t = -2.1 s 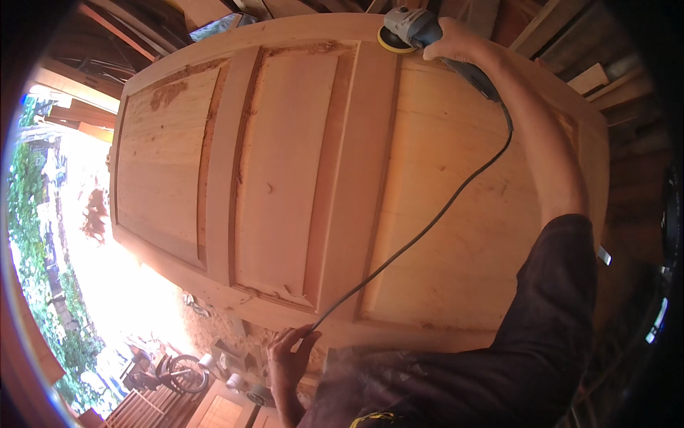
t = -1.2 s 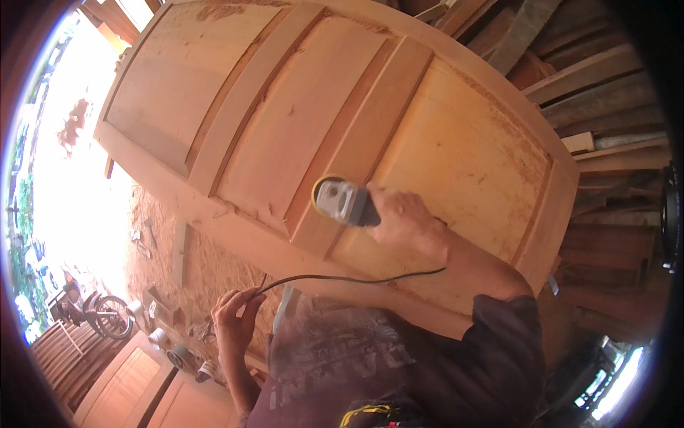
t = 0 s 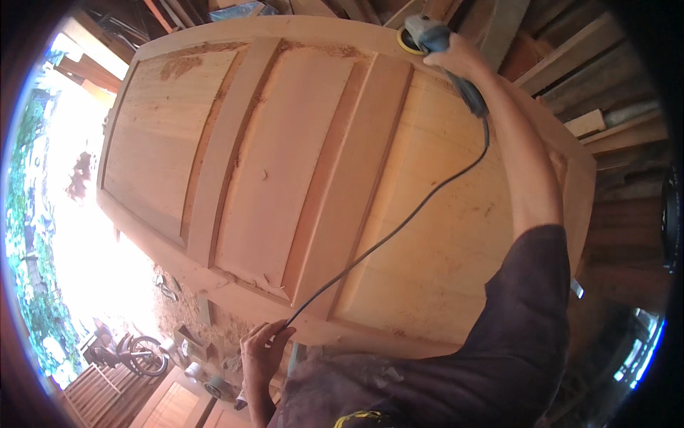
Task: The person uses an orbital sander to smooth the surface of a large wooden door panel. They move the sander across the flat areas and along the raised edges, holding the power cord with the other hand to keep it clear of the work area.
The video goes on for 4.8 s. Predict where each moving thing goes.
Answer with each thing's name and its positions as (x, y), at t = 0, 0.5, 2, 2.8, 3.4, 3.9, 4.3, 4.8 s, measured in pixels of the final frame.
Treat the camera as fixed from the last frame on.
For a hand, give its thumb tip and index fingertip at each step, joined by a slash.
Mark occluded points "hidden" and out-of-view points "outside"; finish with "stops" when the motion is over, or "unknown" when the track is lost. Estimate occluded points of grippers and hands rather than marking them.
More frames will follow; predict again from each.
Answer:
grey and blue disc sander with yellow pad: (436, 42) (457, 289) (485, 385) (397, 364) (474, 380) (513, 385) (446, 379) (443, 376)
black power cord: (401, 226) (276, 332) (431, 369) stops
left hand: (291, 329)/(285, 322) (219, 332)/(217, 327) (298, 346)/(297, 334) (302, 286)/(282, 257) (290, 278)/(268, 253) (307, 286)/(279, 262) (325, 296)/(295, 273) unknown
right hand: (427, 60)/(439, 50) (437, 299)/(451, 286) (476, 385)/(480, 378) (386, 376)/(408, 366) (461, 386)/(481, 374) (502, 386)/(509, 381) (431, 390)/(447, 375) (430, 385)/(450, 373)

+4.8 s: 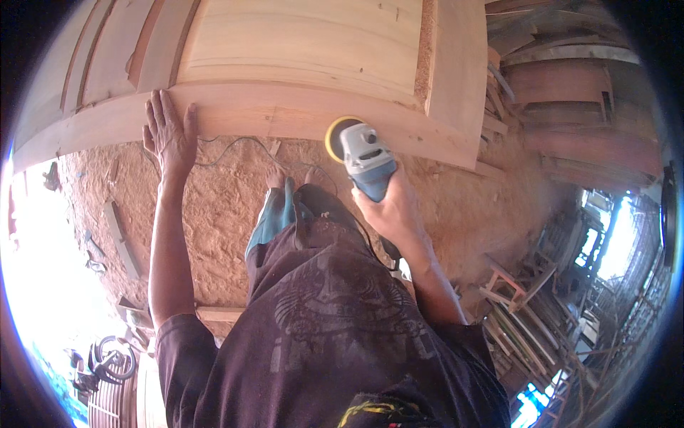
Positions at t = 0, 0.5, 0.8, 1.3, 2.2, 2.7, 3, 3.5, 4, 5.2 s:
grey and blue disc sander with yellow pad: (371, 171) (437, 181) (469, 188) (432, 171) (485, 179) (337, 131) (412, 147) (481, 176) (415, 156) (450, 170)
right hand: (358, 190)/(378, 166) (421, 193)/(440, 175) (456, 195)/(469, 186) (413, 181)/(429, 161) (470, 186)/(476, 184) (332, 155)/(350, 133) (397, 163)/(417, 145) (465, 185)/(472, 184) (398, 169)/(411, 157) (436, 179)/(453, 167)

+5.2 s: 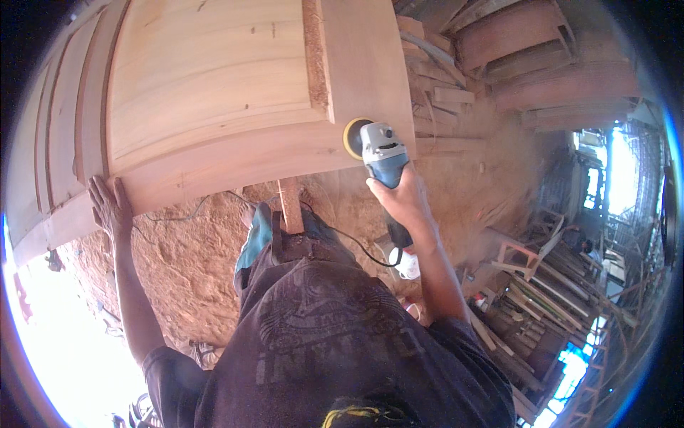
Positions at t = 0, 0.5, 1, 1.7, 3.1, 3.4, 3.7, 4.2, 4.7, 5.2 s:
grey and blue disc sander with yellow pad: (386, 166) (424, 172) (397, 181) (342, 168) (390, 159) (426, 161) (450, 171) (334, 163) (426, 161) (332, 171)
left hand: (117, 181)/(93, 177) (140, 161)/(114, 151) (198, 140)/(168, 121) (197, 139)/(166, 121) (199, 144)/(167, 128) (194, 143)/(165, 127) (197, 139)/(166, 123) (200, 137)/(169, 121) (193, 138)/(162, 123) (191, 137)/(162, 121)
right hand: (371, 181)/(392, 161) (406, 183)/(416, 175) (386, 201)/(401, 181) (343, 194)/(359, 167) (378, 176)/(394, 156) (412, 173)/(428, 158) (433, 176)/(438, 172) (332, 186)/(350, 161) (414, 172)/(429, 158) (338, 197)/(353, 176)

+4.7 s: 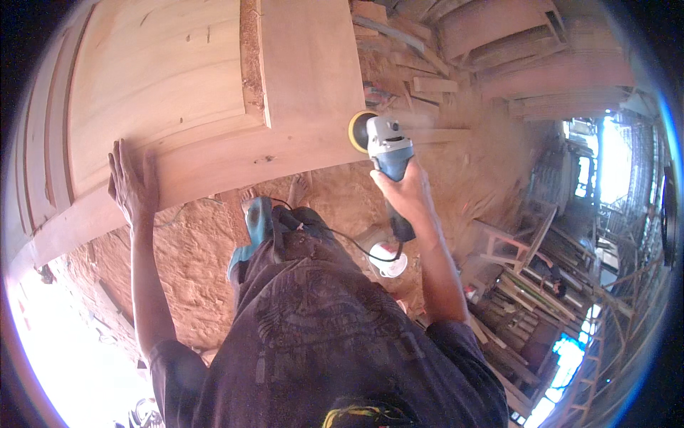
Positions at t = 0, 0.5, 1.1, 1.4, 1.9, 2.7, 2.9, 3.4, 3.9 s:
grey and blue disc sander with yellow pad: (391, 158) (279, 177) (399, 170) (315, 166) (345, 159) (278, 151) (335, 149) (439, 178) (495, 168)
left hand: (148, 153)/(119, 141) (146, 151)/(120, 138) (143, 150)/(118, 138) (148, 149)/(121, 136) (148, 154)/(119, 141) (148, 154)/(120, 141) (148, 156)/(120, 142) (151, 152)/(122, 143) (449, 183)/(442, 164)
right hand: (376, 172)/(395, 155) (287, 206)/(305, 181) (385, 183)/(402, 169) (308, 193)/(327, 171) (339, 179)/(363, 158) (280, 177)/(300, 149) (325, 168)/(349, 149) (429, 179)/(429, 176) (499, 163)/(492, 156)

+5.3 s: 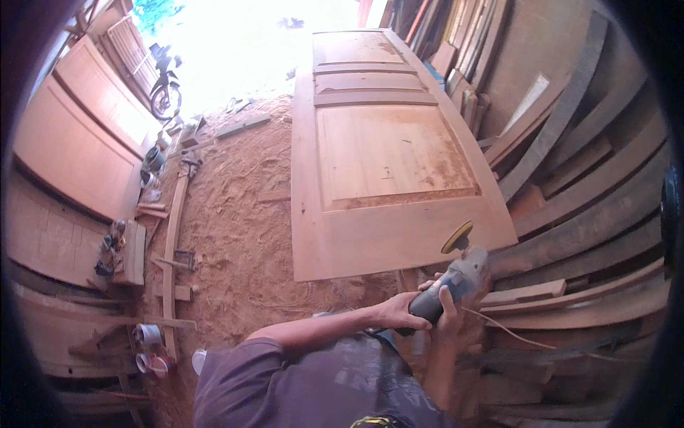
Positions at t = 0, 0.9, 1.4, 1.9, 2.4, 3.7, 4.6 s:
grey and blue disc sander with yellow pad: (449, 285) (411, 278) (368, 282) (428, 280) (501, 289) (493, 297) (463, 306)
black power cord: (376, 331) (307, 349) (322, 353) (360, 343) (453, 349) (424, 354) (421, 354)
left hand: (427, 328)/(430, 309) (269, 342)/(260, 353) (278, 344)/(269, 357) (323, 331)/(314, 336) (425, 338)/(414, 342) (401, 348)/(389, 348) (423, 323)/(403, 331)
right hand: (443, 287)/(438, 275) (397, 288)/(408, 280) (362, 299)/(382, 283) (421, 295)/(438, 280) (488, 299)/(499, 288) (481, 306)/(488, 296) (445, 317)/(458, 306)

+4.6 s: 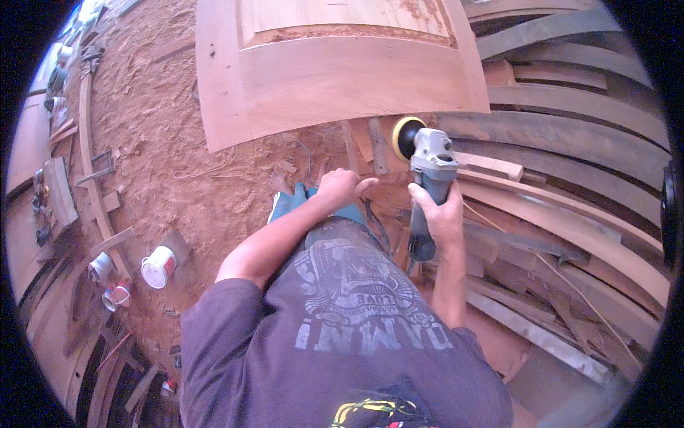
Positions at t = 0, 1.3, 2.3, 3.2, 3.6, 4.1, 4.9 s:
grey and blue disc sander with yellow pad: (433, 175) (450, 131) (319, 116) (485, 117) (292, 100) (402, 91) (435, 89)
black power cord: (376, 223) (379, 198) (312, 212) (398, 191) (311, 194) (351, 186) (359, 183)
left hand: (376, 184)/(351, 190) (327, 177)/(319, 196) (253, 215)/(254, 236) (324, 177)/(319, 193) (265, 200)/(265, 219) (281, 176)/(282, 196) (305, 183)/(302, 201)
right hand: (412, 187)/(425, 173) (443, 144)/(456, 136) (322, 136)/(338, 115) (469, 122)/(471, 126) (300, 124)/(313, 100) (398, 109)/(413, 89) (423, 102)/(428, 97)

